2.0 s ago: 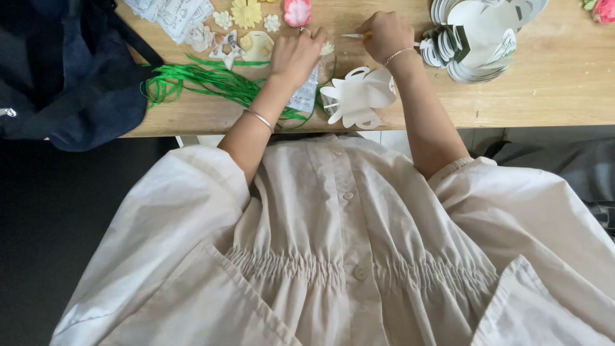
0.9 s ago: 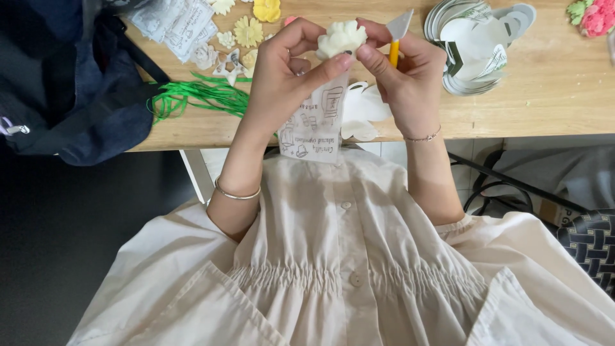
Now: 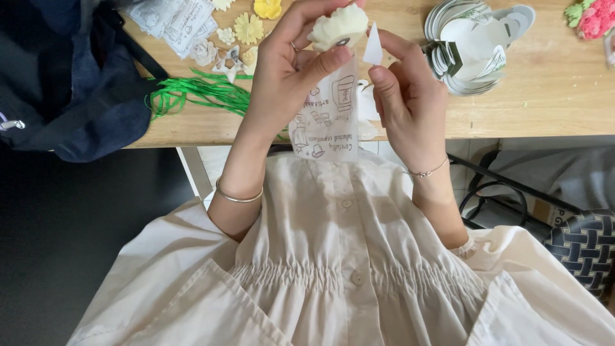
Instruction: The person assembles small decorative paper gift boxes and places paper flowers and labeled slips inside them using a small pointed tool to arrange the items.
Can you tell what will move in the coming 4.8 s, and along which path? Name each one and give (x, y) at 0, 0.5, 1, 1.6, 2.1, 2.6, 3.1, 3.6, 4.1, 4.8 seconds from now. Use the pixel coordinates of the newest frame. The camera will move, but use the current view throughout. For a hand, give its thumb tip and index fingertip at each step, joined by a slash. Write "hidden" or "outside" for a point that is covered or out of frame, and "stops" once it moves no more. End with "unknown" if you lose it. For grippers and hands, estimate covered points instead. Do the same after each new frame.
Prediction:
cream flower ornament: (338, 29) (339, 28) (347, 27) (352, 32) (354, 35) (355, 38) (359, 41) (362, 36) (367, 33) (369, 36)
small printed translucent bag: (326, 112) (333, 108) (340, 107) (341, 114) (344, 117) (337, 119) (337, 121) (336, 120) (345, 118) (344, 120)
left hand: (347, 54)/(338, 11) (347, 50)/(345, 13) (355, 51)/(348, 10) (362, 56)/(359, 5) (365, 61)/(364, 11) (364, 63)/(362, 11) (366, 66)/(366, 15) (369, 64)/(372, 13) (372, 56)/(359, 32) (375, 61)/(365, 39)
right hand: (373, 64)/(374, 38) (367, 64)/(374, 33) (370, 68)/(379, 29) (374, 75)/(382, 37) (378, 76)/(382, 34) (374, 78)/(378, 36) (380, 85)/(382, 39) (375, 76)/(389, 40) (385, 74)/(393, 52) (388, 76)/(389, 49)

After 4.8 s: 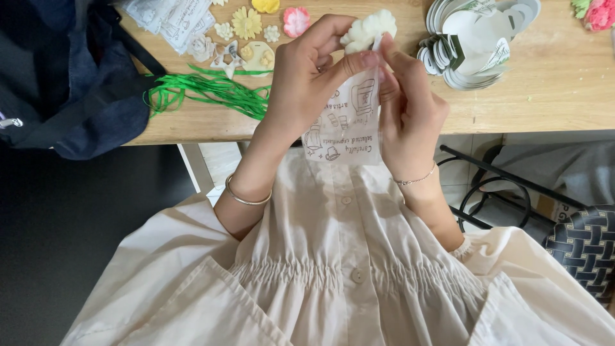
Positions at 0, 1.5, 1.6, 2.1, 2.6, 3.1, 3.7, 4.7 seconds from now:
cream flower ornament: (369, 31) (360, 35) (360, 36) (358, 31) (355, 30) (349, 29) (332, 40) (316, 39)
small printed translucent bag: (344, 117) (330, 114) (328, 114) (333, 111) (331, 106) (327, 103) (317, 93) (309, 92)
yellow-handled craft tool with white blade: (380, 56) (370, 51) (369, 51) (370, 43) (365, 41) (360, 38) (365, 41) (353, 61)
left hand: (375, 57)/(365, 34) (369, 60)/(359, 27) (370, 62)/(354, 25) (368, 54)/(350, 26) (366, 56)/(348, 28) (363, 50)/(347, 17) (330, 49)/(321, 38) (321, 46)/(306, 35)
right hand: (389, 73)/(390, 44) (376, 66)/(376, 41) (378, 67)/(376, 40) (385, 64)/(379, 38) (376, 61)/(369, 35) (370, 57)/(364, 29) (365, 44)/(364, 26) (346, 60)/(349, 55)

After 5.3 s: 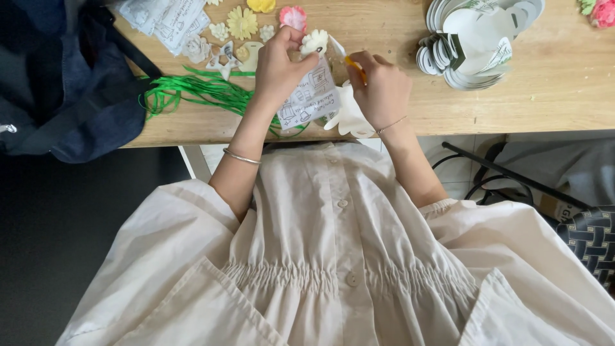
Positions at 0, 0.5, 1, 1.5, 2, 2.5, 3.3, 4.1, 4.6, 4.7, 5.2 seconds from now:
cream flower ornament: (313, 42) (317, 40) (321, 36) (341, 41) (333, 37) (332, 39) (335, 37) (331, 47) stops
small printed translucent bag: (307, 94) (300, 93) (298, 100) (319, 110) (317, 109) (313, 111) (315, 109) (307, 111) (309, 112) (310, 113) (308, 103)
yellow-handled craft tool with white blade: (354, 64) (357, 62) (372, 56) (389, 52) (361, 50) (357, 50) (359, 49) (353, 58) (361, 60) (362, 58) (349, 58)
left hand: (317, 55)/(305, 44) (314, 55)/(310, 39) (321, 55)/(318, 27) (347, 60)/(338, 43) (343, 58)/(331, 46) (345, 60)/(330, 47) (349, 58)/(325, 51) (344, 66)/(320, 60) (349, 70)/(336, 64) (350, 66)/(340, 62) (344, 65)/(320, 59)
right hand: (350, 65)/(352, 60) (350, 61)/(356, 59) (353, 55)/(348, 35) (360, 49)/(363, 35) (366, 57)/(361, 28) (361, 61)/(360, 26) (363, 59)/(361, 27) (360, 68)/(353, 38) (370, 70)/(361, 38) (380, 70)/(362, 34) (360, 65)/(348, 37)

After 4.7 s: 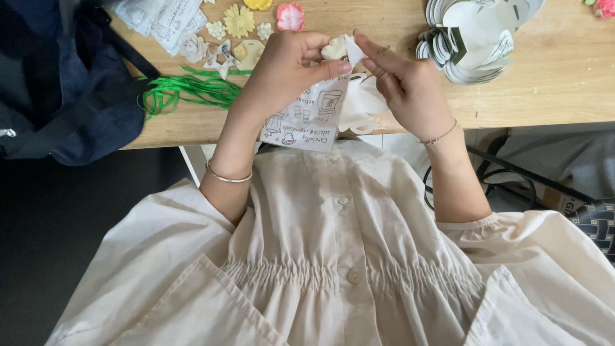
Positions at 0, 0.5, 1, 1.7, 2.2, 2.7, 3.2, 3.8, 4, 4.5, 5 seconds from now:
cream flower ornament: (335, 49) (331, 48) (324, 49) (316, 50) (316, 50) (317, 34) (332, 43) (334, 46) (332, 44) (317, 50) (336, 54)
small printed translucent bag: (307, 113) (305, 104) (295, 104) (304, 93) (305, 95) (290, 86) (297, 100) (303, 107) (302, 107) (311, 111) (306, 120)
yellow-handled craft tool with white blade: (358, 59) (345, 58) (368, 40) (343, 57) (353, 56) (373, 51) (364, 46) (369, 68) (369, 66) (376, 48) (375, 58)
left hand: (347, 67)/(336, 63) (340, 65)/(317, 60) (306, 53)/(307, 48) (324, 65)/(313, 59) (324, 63)/(314, 53) (308, 48)/(315, 46) (323, 53)/(328, 46) (335, 64)/(329, 30) (332, 61)/(326, 31) (339, 64)/(325, 30) (341, 80)/(315, 25)
right hand: (376, 70)/(358, 34) (356, 66)/(345, 37) (371, 43)/(373, 35) (341, 60)/(336, 50) (347, 58)/(345, 48) (370, 58)/(372, 50) (339, 47)/(344, 31) (358, 43)/(343, 54) (355, 48)/(339, 45) (361, 40)/(351, 48) (346, 69)/(353, 55)

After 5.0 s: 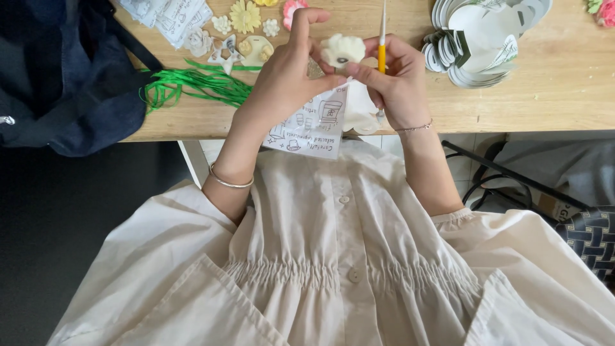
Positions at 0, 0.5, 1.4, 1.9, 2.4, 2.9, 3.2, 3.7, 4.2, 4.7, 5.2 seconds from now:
cream flower ornament: (342, 52) (369, 44) (343, 38) (340, 38) (341, 35) (341, 34) (342, 37) (340, 36) (341, 36) (339, 39) (337, 43)
small printed translucent bag: (310, 118) (321, 120) (324, 108) (320, 108) (323, 106) (323, 105) (323, 108) (321, 110) (323, 111) (315, 115) (316, 116)
yellow-handled craft tool with white blade: (381, 58) (400, 55) (364, 54) (360, 56) (364, 55) (362, 54) (360, 57) (360, 54) (362, 56) (359, 57) (358, 60)
left hand: (347, 79)/(323, 22) (356, 72)/(337, 2) (353, 58)/(331, 44) (349, 58)/(329, 38) (350, 56)/(328, 38) (351, 56)/(329, 37) (352, 57)/(330, 44) (350, 55)/(321, 49) (351, 53)/(323, 52) (352, 57)/(317, 55) (350, 60)/(321, 57)
right hand: (352, 67)/(359, 53) (373, 61)/(382, 43) (366, 64)/(370, 24) (361, 66)/(362, 26) (367, 61)/(366, 25) (367, 60)/(365, 23) (364, 63)/(363, 22) (367, 59)/(357, 22) (365, 61)/(360, 24) (367, 63)/(354, 28) (365, 66)/(355, 35)

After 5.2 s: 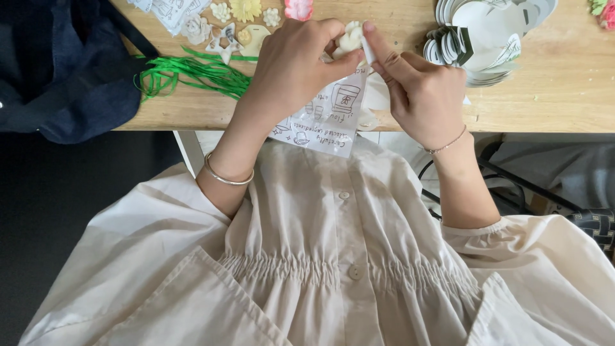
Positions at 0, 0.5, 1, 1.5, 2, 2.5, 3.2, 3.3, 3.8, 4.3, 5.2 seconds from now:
cream flower ornament: (350, 38) (344, 38) (348, 40) (344, 41) (352, 34) (347, 26) (358, 26) (359, 26) (358, 27) (346, 37) (347, 42)
small printed translucent bag: (324, 111) (319, 110) (323, 111) (319, 111) (320, 106) (322, 103) (333, 103) (334, 103) (334, 104) (326, 100) (314, 106)
yellow-handled craft tool with white blade: (371, 57) (363, 58) (371, 56) (364, 59) (393, 42) (389, 58) (377, 56) (378, 56) (372, 63) (404, 58) (393, 53)
left hand: (362, 57)/(333, 52) (353, 55)/(326, 51) (360, 57)/(334, 50) (355, 57)/(330, 51) (357, 55)/(337, 39) (356, 44)/(343, 22) (362, 43)/(345, 18) (362, 43)/(345, 20) (360, 43)/(343, 20) (347, 53)/(335, 26) (347, 61)/(342, 47)
right hand: (376, 63)/(370, 31) (388, 70)/(357, 30) (393, 68)/(367, 28) (388, 70)/(359, 32) (391, 50)/(398, 14) (386, 63)/(384, 46) (379, 61)/(379, 32) (380, 62)/(379, 31) (374, 67)/(373, 37) (408, 36)/(385, 34) (366, 49)/(366, 35)

